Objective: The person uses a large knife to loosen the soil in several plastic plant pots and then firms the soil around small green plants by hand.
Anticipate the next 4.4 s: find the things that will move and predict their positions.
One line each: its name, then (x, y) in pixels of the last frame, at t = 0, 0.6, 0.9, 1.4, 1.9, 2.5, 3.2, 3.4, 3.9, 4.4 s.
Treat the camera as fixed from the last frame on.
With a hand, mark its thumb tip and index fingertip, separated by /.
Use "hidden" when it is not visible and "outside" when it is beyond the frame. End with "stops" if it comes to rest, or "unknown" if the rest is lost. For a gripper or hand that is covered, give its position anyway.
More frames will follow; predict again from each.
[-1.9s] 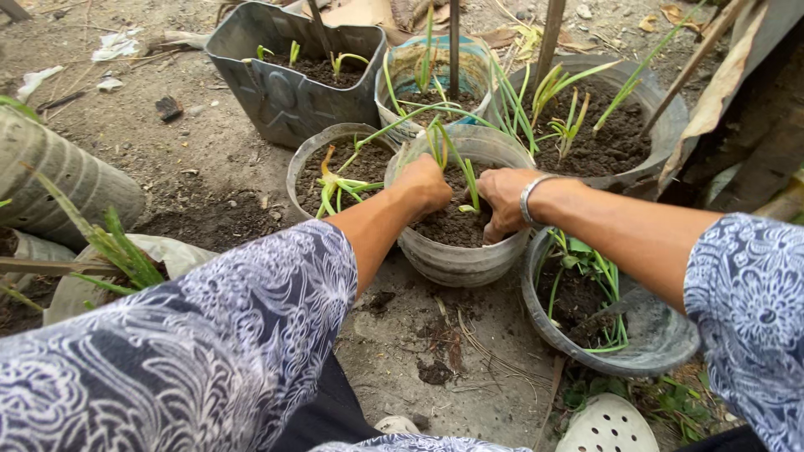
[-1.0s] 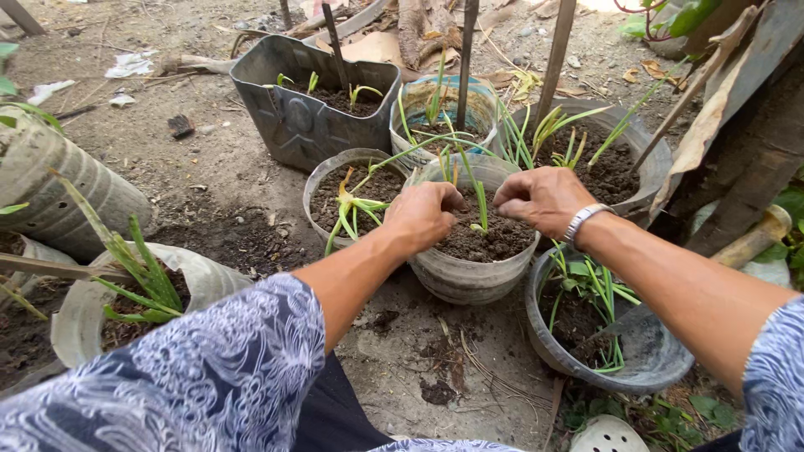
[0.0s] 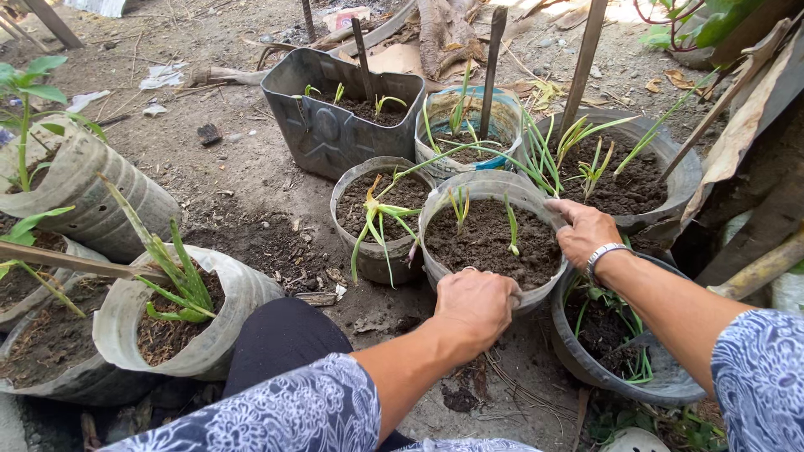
left hand: (515, 300)/(516, 301) (460, 282)/(462, 287) (490, 283)/(482, 297) (485, 285)/(482, 291) (485, 283)/(478, 291) (481, 289)/(483, 288) (487, 293)/(490, 284) (490, 294)/(490, 284) stops
right hand: (568, 231)/(550, 202) (562, 247)/(556, 250) (563, 227)/(558, 217) (568, 236)/(563, 231) (556, 229)/(565, 230) (516, 259)/(515, 259) (548, 240)/(528, 234) (534, 224)/(527, 219) (537, 264)/(526, 241) (530, 241)/(519, 232)

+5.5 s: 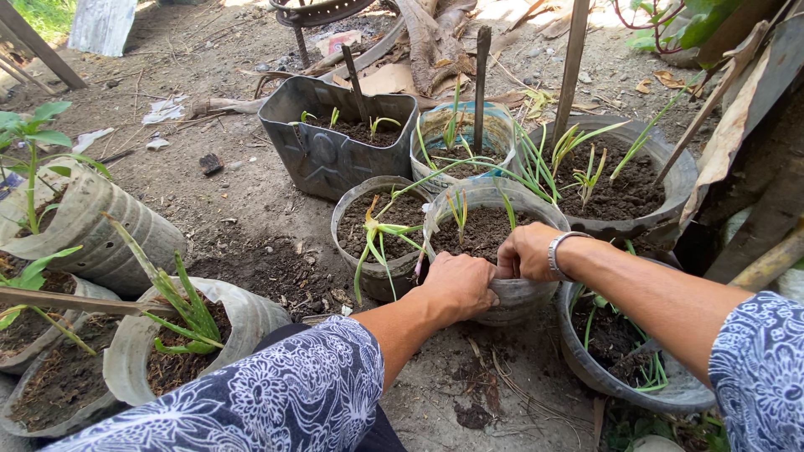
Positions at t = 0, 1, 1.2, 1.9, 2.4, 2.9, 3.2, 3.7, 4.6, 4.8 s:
large knife with wooden handle: (736, 285) (736, 285) (736, 285) (717, 290) (660, 275) (598, 146) (492, 209) (461, 136) (468, 175) (527, 151)
left hand: (495, 305)/(486, 295) (475, 259)/(491, 244) (484, 275)/(492, 261) (481, 278)/(489, 277) (480, 265)/(493, 265) (490, 261)/(488, 260) (500, 283)/(486, 276) (478, 298)/(478, 286) (471, 283)/(467, 272) (468, 290)/(462, 278)
right hand: (530, 271)/(509, 278) (533, 219)/(531, 212) (535, 227)/(535, 220) (707, 267)/(721, 284) (639, 235)/(643, 232) (558, 21)/(578, 55) (469, 111)/(497, 131) (435, 70)/(472, 93) (481, 121)/(500, 138) (528, 65)/(544, 83)

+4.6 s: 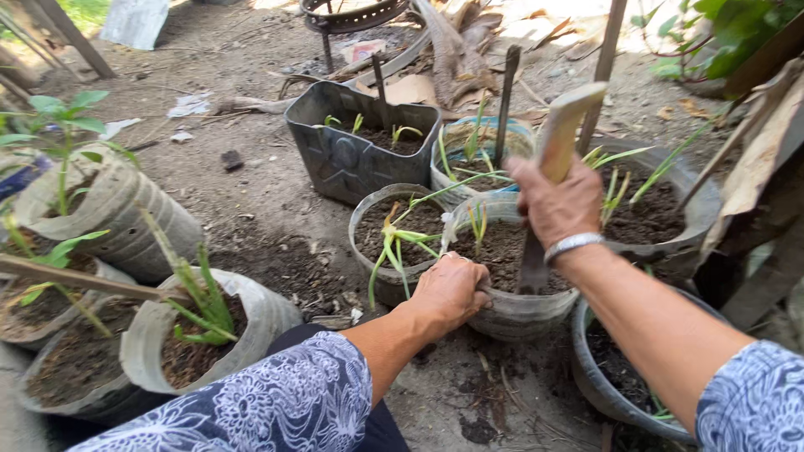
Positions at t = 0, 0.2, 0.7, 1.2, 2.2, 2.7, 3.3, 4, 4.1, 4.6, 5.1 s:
large knife with wooden handle: (546, 198) (581, 180) (589, 194) (619, 187) (582, 184) (584, 169) (575, 159) (587, 170) (589, 169) (585, 146) (571, 155)
right hand: (516, 145)/(533, 163) (569, 96)/(582, 114) (545, 145)/(557, 157) (627, 92)/(643, 101) (568, 90)/(579, 121) (575, 88)/(584, 108) (608, 67)/(604, 95) (619, 100)/(626, 111) (637, 98)/(649, 106) (632, 74)/(619, 87) (606, 86)/(603, 105)

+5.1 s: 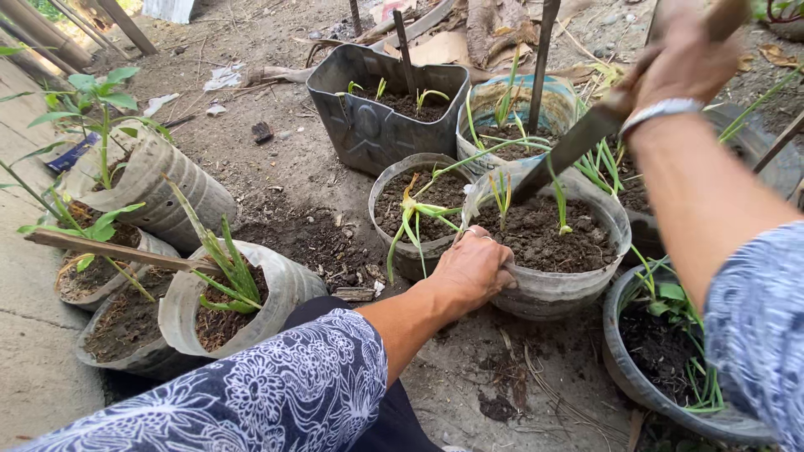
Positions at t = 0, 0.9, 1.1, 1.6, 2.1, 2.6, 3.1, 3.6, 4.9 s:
large knife with wooden handle: (616, 107) (644, 113) (644, 107) (637, 115) (646, 118) (636, 112) (644, 107) (670, 109) (669, 120)
right hand: (664, 17)/(660, 42) outside/(731, 12) outside/(718, 13) outside/(704, 1) outside/(707, 1) outside/(698, 2) outside outside/(715, 1) outside/(689, 3)

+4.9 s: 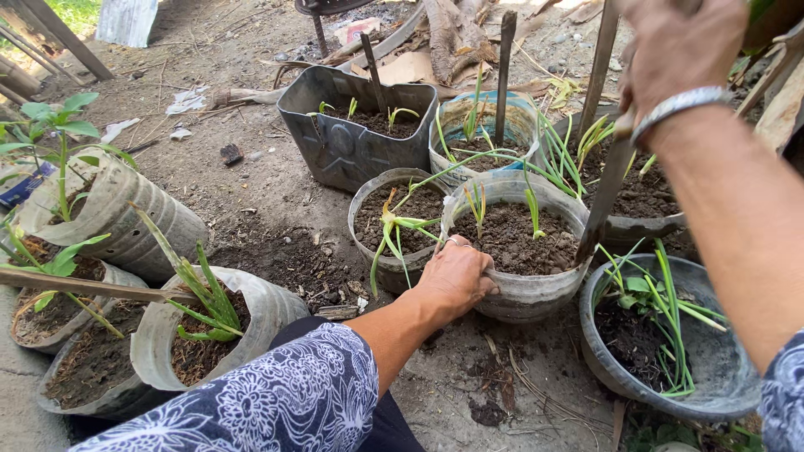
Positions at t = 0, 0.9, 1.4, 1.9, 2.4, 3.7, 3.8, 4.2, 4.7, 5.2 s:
large knife with wooden handle: (624, 128) (607, 157) (593, 157) (594, 161) (588, 170) (602, 121) (605, 110) (577, 143) (569, 158) (608, 148)
right hand: (628, 17)/(632, 25) (625, 28)/(652, 14) (615, 39)/(640, 26) (613, 52)/(627, 64) (617, 44)/(638, 48) outside/(642, 13) outside/(655, 7) (599, 17)/(598, 47) (577, 36)/(587, 70) (657, 4)/(653, 35)

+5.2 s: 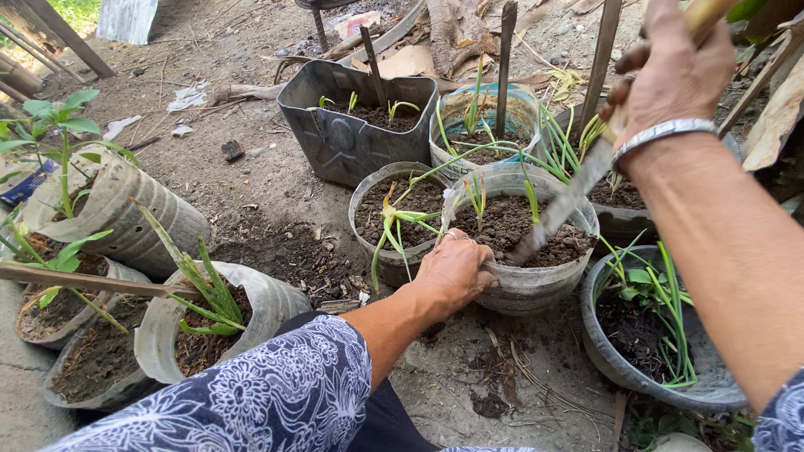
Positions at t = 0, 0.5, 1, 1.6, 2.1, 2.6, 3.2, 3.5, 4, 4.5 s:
large knife with wooden handle: (609, 141) (574, 154) (596, 135) (604, 123) (567, 156) (612, 146) (591, 143) (577, 147) (566, 154) (549, 153)
left hand: (494, 285)/(485, 272) (484, 278)/(466, 234) (487, 273)/(464, 250) stops
right hand: outside/(654, 26) (603, 26)/(596, 72) outside/(617, 38) outside/(629, 25) (586, 30)/(583, 75) (633, 11)/(630, 51) (590, 15)/(585, 63) (575, 24)/(580, 58) (564, 31)/(574, 76) (537, 31)/(548, 68)

